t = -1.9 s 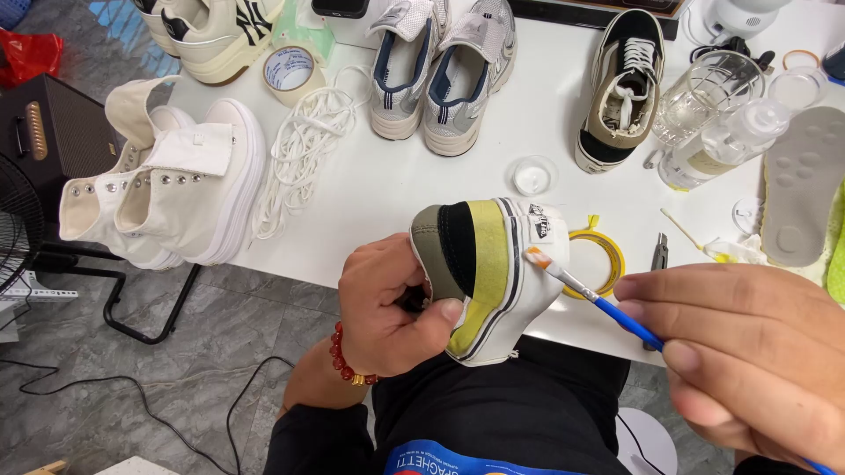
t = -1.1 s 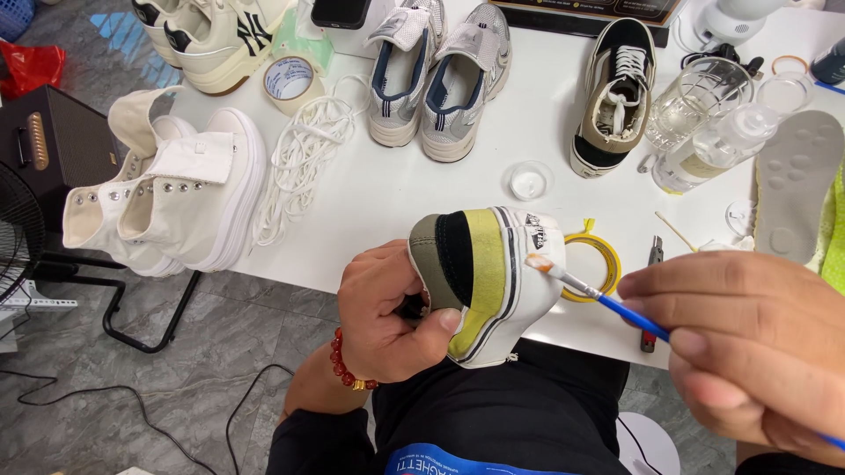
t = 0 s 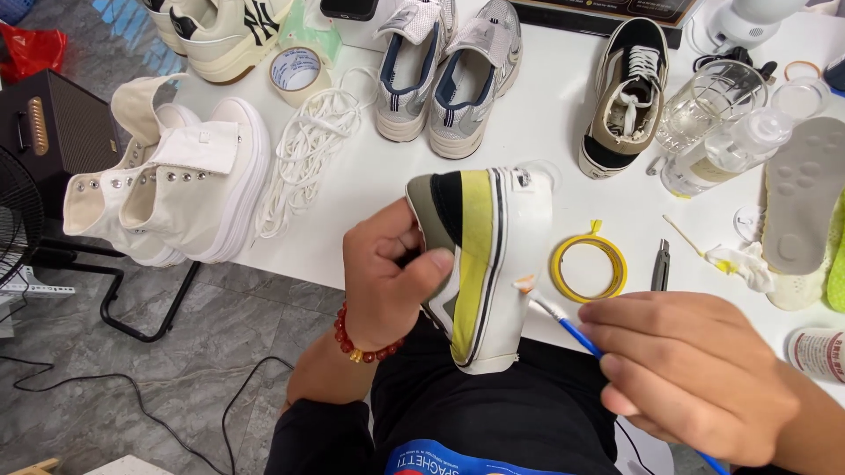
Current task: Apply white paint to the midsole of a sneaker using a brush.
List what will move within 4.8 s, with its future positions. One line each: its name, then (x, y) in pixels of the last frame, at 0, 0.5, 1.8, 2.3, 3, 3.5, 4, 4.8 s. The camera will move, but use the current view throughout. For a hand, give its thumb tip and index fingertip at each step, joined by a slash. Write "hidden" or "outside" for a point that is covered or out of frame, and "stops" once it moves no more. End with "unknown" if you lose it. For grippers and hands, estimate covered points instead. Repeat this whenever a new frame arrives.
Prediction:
blue-handled paintbrush: (601, 354) (597, 357) (643, 328) (651, 338) (684, 247) (703, 245) (634, 338) (597, 332)
left hand: (439, 255)/(459, 210) (430, 231)/(452, 190) (434, 216)/(457, 193) (432, 214)/(457, 187) (443, 241)/(466, 209) (434, 274)/(454, 251) (445, 273)/(459, 251) (451, 221)/(473, 188)
right hand: (590, 378)/(611, 347) (584, 374)/(603, 349) (608, 319)/(612, 327) (610, 325)/(599, 332) (731, 227)/(702, 235) (744, 234)/(727, 229) (632, 338)/(645, 328) (585, 350)/(611, 324)

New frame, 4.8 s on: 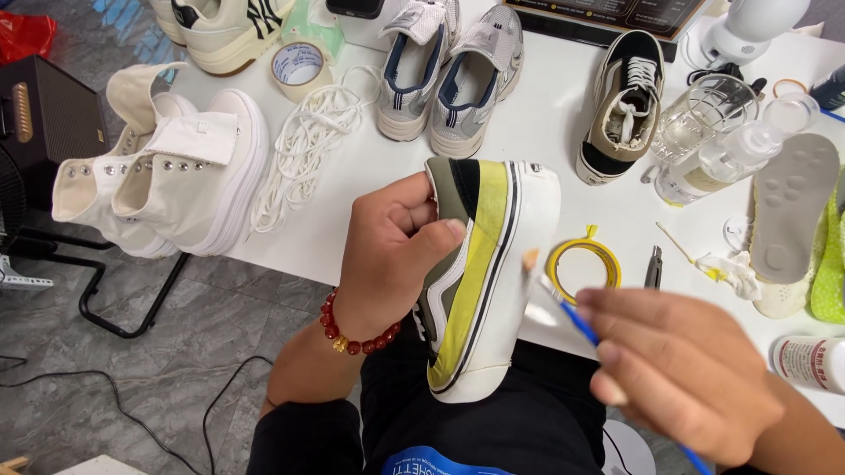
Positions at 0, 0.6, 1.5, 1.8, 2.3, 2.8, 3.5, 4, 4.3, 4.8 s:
olive and black sneaker with yellow masking tape: (481, 269) (488, 262) (489, 248) (490, 242) (502, 241) (505, 242) (509, 248) (511, 248) (504, 248) (498, 247)
blue-handled paintbrush: (601, 346) (567, 400) (579, 408) (583, 397) (637, 368) (626, 355) (601, 358) (599, 345) (634, 333) (631, 328)
left hand: (455, 226)/(478, 193) (469, 216)/(485, 194) (469, 202)/(477, 194) (472, 192)/(478, 190) (482, 201)/(490, 184) (486, 197)/(491, 191) (494, 196)/(487, 210) (498, 201)/(492, 209) (488, 199)/(490, 203) (476, 197)/(490, 185)
right hand: (588, 363)/(616, 338) (557, 428)/(586, 397) (568, 426)/(598, 414) (569, 437)/(596, 397) (647, 366)/(645, 346) (633, 358)/(636, 338) (609, 376)/(602, 350) (595, 353)/(593, 335) (668, 323)/(653, 321) (650, 324)/(640, 319)

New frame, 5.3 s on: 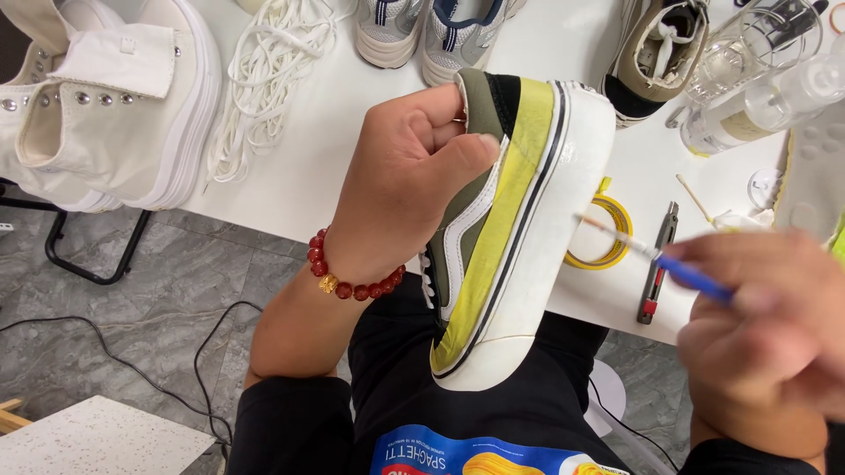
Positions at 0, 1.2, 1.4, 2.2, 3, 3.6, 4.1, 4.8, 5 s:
olive and black sneaker with yellow masking tape: (508, 227) (522, 231) (525, 235) (533, 235) (525, 197) (542, 192) stops
blue-handled paintbrush: (706, 284) (736, 268) (782, 199) (808, 167) (620, 357) (655, 327) (603, 358) (622, 380) (650, 335)
left hand: (489, 145)/(517, 122) (491, 170)/(521, 135) (488, 186)/(521, 150) (489, 225)/(517, 188) (505, 130)/(522, 94) (517, 151)/(529, 116) (528, 159)/(531, 136) (518, 160)/(524, 141) (519, 160)/(526, 140)
right hand: (779, 333)/(752, 286) (837, 279)/(783, 257) outside/(827, 192) outside/(839, 172) (612, 404)/(643, 354) (651, 320)/(681, 325) (598, 413)/(621, 361) (618, 395)/(648, 392) (631, 398)/(670, 350)

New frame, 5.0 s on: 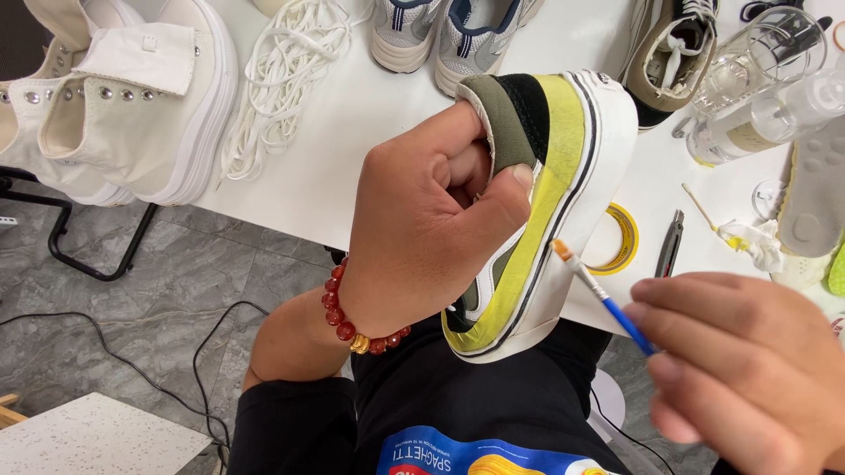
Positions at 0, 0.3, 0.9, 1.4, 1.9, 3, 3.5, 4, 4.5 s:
olive and black sneaker with yellow masking tape: (547, 208) (545, 202) (554, 199) (562, 192) (555, 107) (521, 44) (506, 71) (519, 78) (476, 103)
blue-handled paintbrush: (647, 347) (591, 398) (618, 376) (583, 395) (760, 277) (803, 177) (794, 163) (617, 103) (583, 125)
left hand: (521, 173)/(527, 154) (520, 162)/(516, 162) (537, 160)/(517, 162) (544, 154)/(525, 155) (555, 142)/(512, 104) outside (464, 138)/outside (482, 134)/(533, 29) (435, 83)/(450, 54)
right hand: (628, 410)/(667, 363) (594, 439)/(615, 412) (608, 409)/(628, 401) (577, 432)/(597, 397) (843, 323)/(789, 277) (819, 165)/(768, 185) (814, 146)/(767, 171) (593, 109)/(606, 114) (561, 132)/(570, 134)

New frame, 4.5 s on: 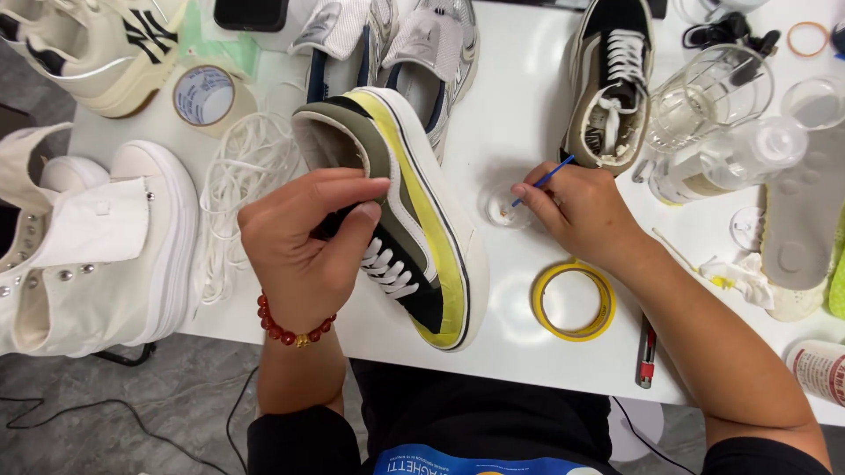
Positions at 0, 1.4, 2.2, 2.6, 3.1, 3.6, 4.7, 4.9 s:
olive and black sneaker with yellow masking tape: (409, 218) (410, 221) (460, 216) (466, 214) (460, 202) (472, 205) (466, 207) (464, 205)
blue-handled paintbrush: (541, 182) (683, 243) (647, 378) (632, 384) (648, 416) (662, 421) (688, 410) (687, 390)
left hand: (366, 203)/(372, 182) (380, 173)/(364, 169) (419, 152)/(390, 150) (424, 172)/(390, 183) (426, 222)/(391, 227) (471, 296)/(446, 320) (483, 322)/(452, 347) (484, 327)/(450, 348)
right hand: (519, 192)/(530, 190) (739, 232)/(706, 247) (652, 405)/(671, 389) (635, 396)/(655, 379) (653, 418)/(672, 409) (668, 414)/(696, 418) (701, 410)/(710, 394) (671, 413)/(733, 417)

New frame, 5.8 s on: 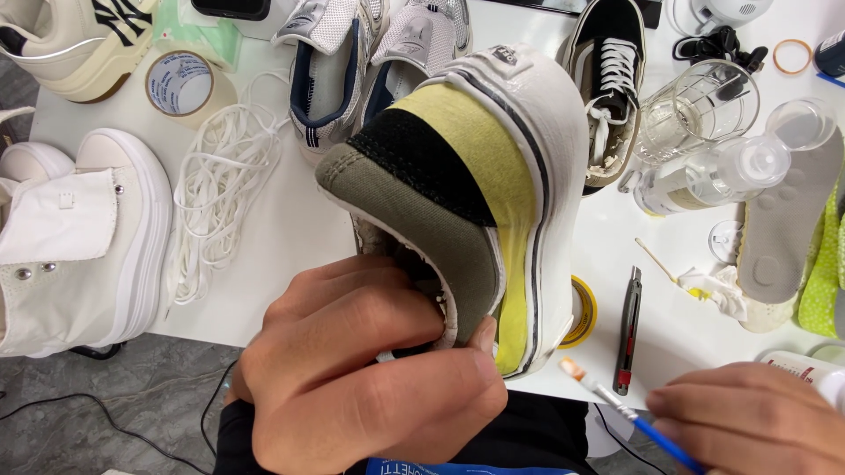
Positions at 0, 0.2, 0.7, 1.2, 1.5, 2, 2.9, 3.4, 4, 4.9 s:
olive and black sneaker with yellow masking tape: (475, 211) (476, 210) (471, 200) (473, 197) (470, 198) (467, 199) (446, 227) (449, 227) (438, 226) (439, 220)
blue-handled paintbrush: (664, 442) (663, 428) (657, 419) (648, 426) (645, 421) (632, 426) (645, 399) (632, 423) (640, 399) (636, 434)
left hand: (510, 334)/(479, 359) (490, 318)/(471, 336) (479, 294)/(467, 314) (481, 281)/(470, 304) (481, 281)/(470, 297) (478, 281)/(465, 289) (449, 207)/(442, 206) (435, 178)/(424, 194) (432, 220)/(445, 210) (442, 204)/(454, 208)
right hand: (694, 453)/(670, 410) (720, 441)/(677, 402) (661, 417)/(667, 398) (663, 429)/(670, 416) (661, 425)/(665, 409) (639, 425)/(645, 417) (637, 390)/(671, 401) (645, 425)/(672, 405) (649, 400)/(679, 410) (644, 442)/(629, 401)

